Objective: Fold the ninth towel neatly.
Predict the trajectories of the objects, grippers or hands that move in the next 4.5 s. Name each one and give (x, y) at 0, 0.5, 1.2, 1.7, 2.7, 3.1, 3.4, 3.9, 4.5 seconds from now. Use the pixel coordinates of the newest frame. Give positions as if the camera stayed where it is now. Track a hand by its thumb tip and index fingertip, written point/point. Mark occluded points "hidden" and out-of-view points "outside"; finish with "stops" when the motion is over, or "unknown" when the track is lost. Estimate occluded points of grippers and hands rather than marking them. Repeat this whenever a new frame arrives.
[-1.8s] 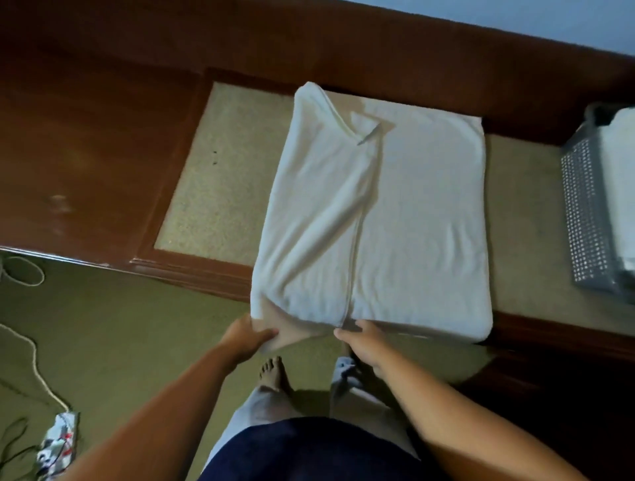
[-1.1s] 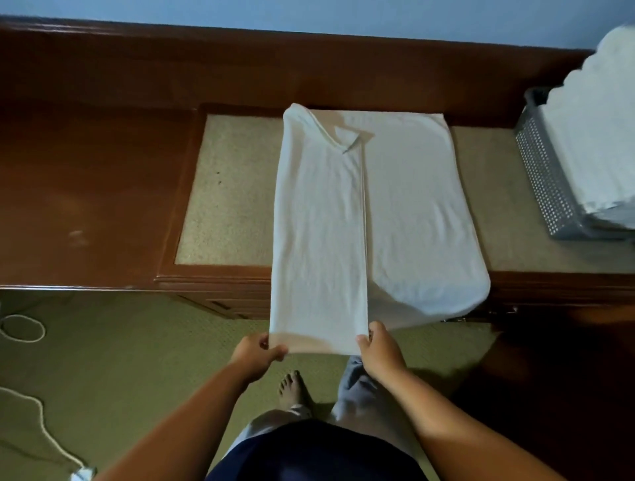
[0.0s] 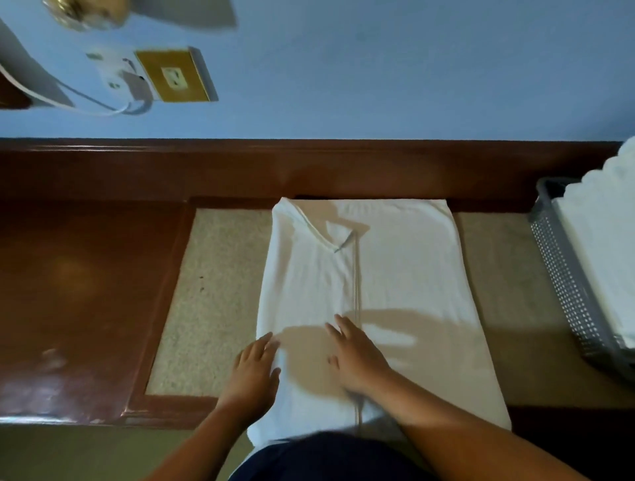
white towel with gold hotel lettering: (369, 307) (368, 307) (364, 310) (364, 310) (361, 316) (366, 327) (353, 333) (312, 338) (320, 346)
left hand: (278, 360)/(275, 331) (299, 259)/(289, 235) (306, 306)/(296, 272) (316, 382)/(313, 349) (320, 419)/(322, 400) (276, 428)/(280, 409) (237, 447)/(243, 428) (187, 468)/(193, 447) (296, 402)/(297, 385)
right hand: (331, 352)/(329, 317) (318, 252)/(330, 235) (367, 298)/(369, 269) (424, 387)/(421, 354) (473, 416)/(485, 410) (474, 413)/(488, 397) (430, 401)/(440, 384) (252, 451)/(249, 406) (387, 389)/(374, 368)

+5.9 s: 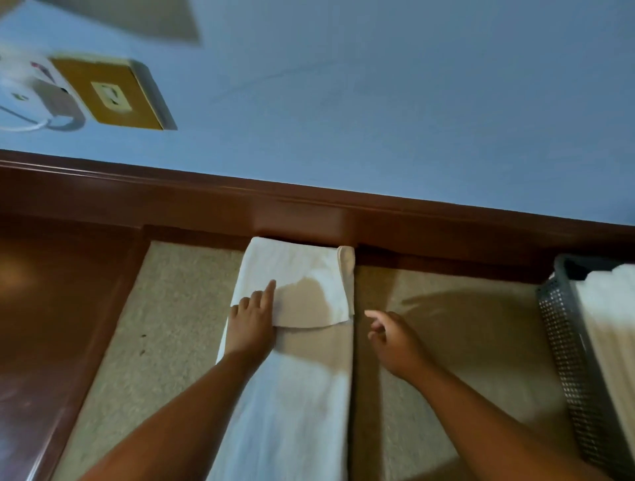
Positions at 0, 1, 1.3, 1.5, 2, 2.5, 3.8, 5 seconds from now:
white towel with gold hotel lettering: (296, 357) (286, 363) (284, 367) (284, 367) (278, 378) (278, 385) (282, 411) outside
left hand: (265, 322)/(268, 287) (286, 282)/(281, 274) (284, 378)/(272, 336) (268, 441)/(257, 390) outside outside outside outside
right hand: (373, 331)/(365, 311) (324, 322)/(323, 288) (334, 365)/(333, 324) (338, 438)/(320, 394) outside outside outside outside

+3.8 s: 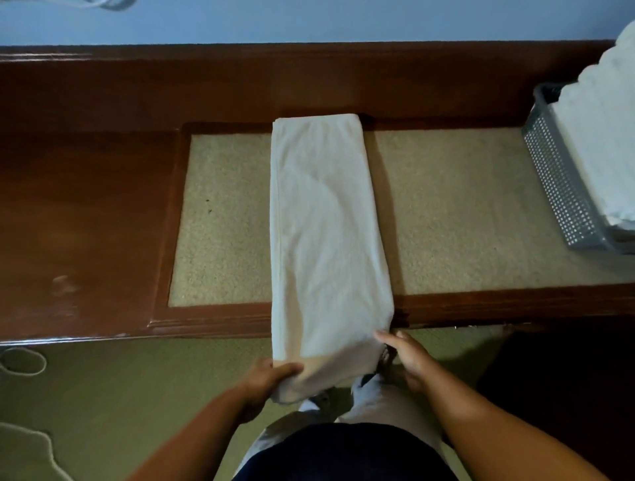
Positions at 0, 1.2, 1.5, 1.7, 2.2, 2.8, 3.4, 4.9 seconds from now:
white towel with gold hotel lettering: (325, 253) (341, 285) (348, 305) (349, 307) (338, 237) (333, 218) (328, 214) (310, 200)
left hand: (307, 371)/(300, 369) (302, 422)/(305, 423) (309, 455)/(297, 429) (305, 447)/(323, 448) (289, 306)/(288, 278) (273, 169)/(280, 172) (274, 141)/(273, 149) (258, 266)/(247, 258)
right hand: (369, 331)/(384, 335) (424, 405)/(420, 404) (440, 431)/(448, 416) (449, 423)/(442, 405) (457, 276)/(437, 256) (403, 162)/(402, 170) (362, 129)/(372, 134) (369, 253)/(377, 237)

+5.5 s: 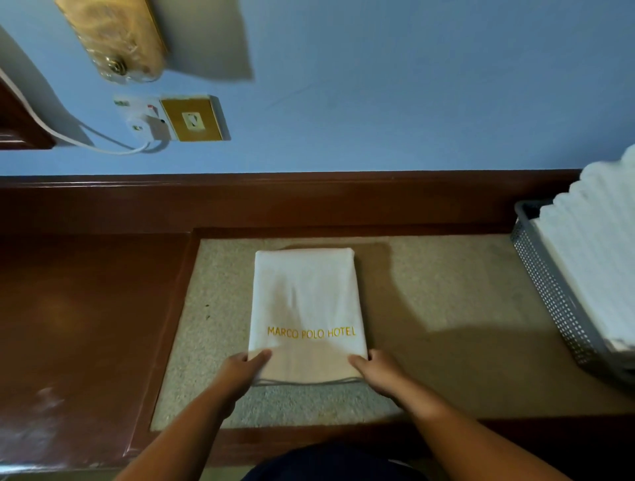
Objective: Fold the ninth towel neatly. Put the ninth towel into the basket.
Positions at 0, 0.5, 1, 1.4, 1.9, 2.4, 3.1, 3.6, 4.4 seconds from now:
white towel with gold hotel lettering: (307, 315) (310, 361) (313, 370) (313, 370) (313, 370) (313, 370) (312, 367) (336, 349) outside
left hand: (268, 352)/(266, 365) (267, 409)/(265, 427) (254, 428)/(245, 404) (276, 417)/(273, 378) (297, 349)/(292, 315) (287, 303)/(271, 275) (291, 393)/(256, 374) (302, 351)/(315, 355) outside
right hand: (349, 357)/(354, 361) (361, 416)/(367, 436) (354, 434)/(357, 401) (360, 402)/(370, 366) (329, 353)/(331, 317) (337, 304)/(360, 279) (340, 398)/(361, 390) (376, 346)/(377, 340) outside

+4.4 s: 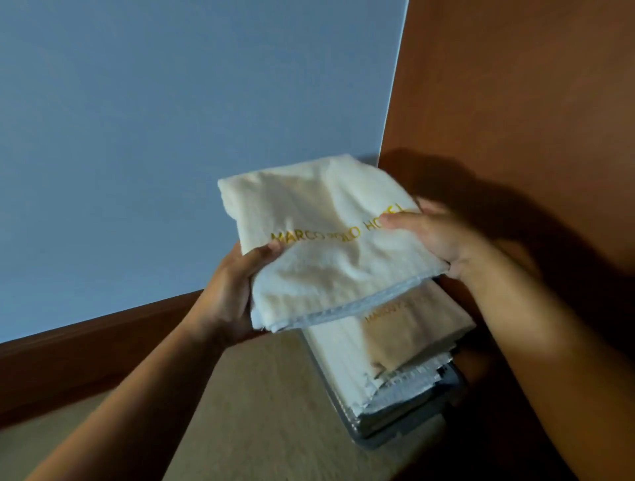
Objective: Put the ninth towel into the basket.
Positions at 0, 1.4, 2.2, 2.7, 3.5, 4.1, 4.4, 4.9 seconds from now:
white towel with gold hotel lettering: (327, 238) (386, 282) (376, 277) (370, 274) (370, 274) (375, 271) stops
left hand: (281, 248)/(292, 239) (387, 253)/(380, 226) (380, 244)/(382, 227) (381, 242)/(375, 231) (339, 238)/(328, 223) (354, 262)/(331, 234) (374, 271)/(321, 284) (391, 295)/(328, 289)
right hand: (379, 227)/(376, 212) (405, 279)/(407, 260) (384, 272)/(394, 255) (378, 269)/(392, 254) (367, 277)/(379, 266) (416, 297)/(463, 299) (408, 288)/(467, 281) (425, 293)/(473, 303)

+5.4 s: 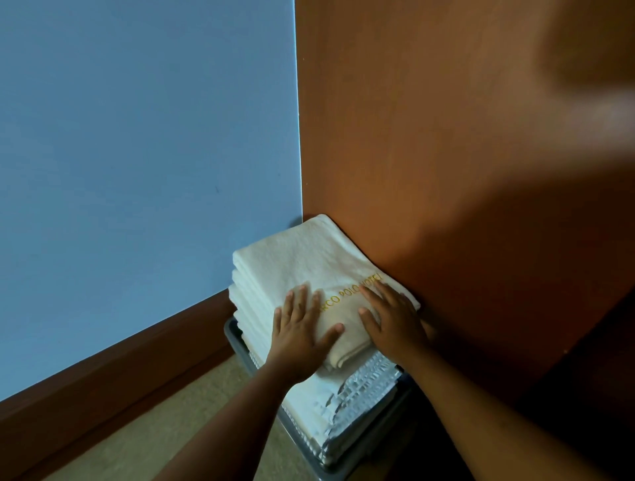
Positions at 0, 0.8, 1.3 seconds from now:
left hand: (341, 325)/(318, 287) (356, 367)/(310, 294) (332, 334)/(306, 293)
right hand: (362, 307)/(362, 288) (369, 313)/(376, 288) (368, 311)/(377, 288)

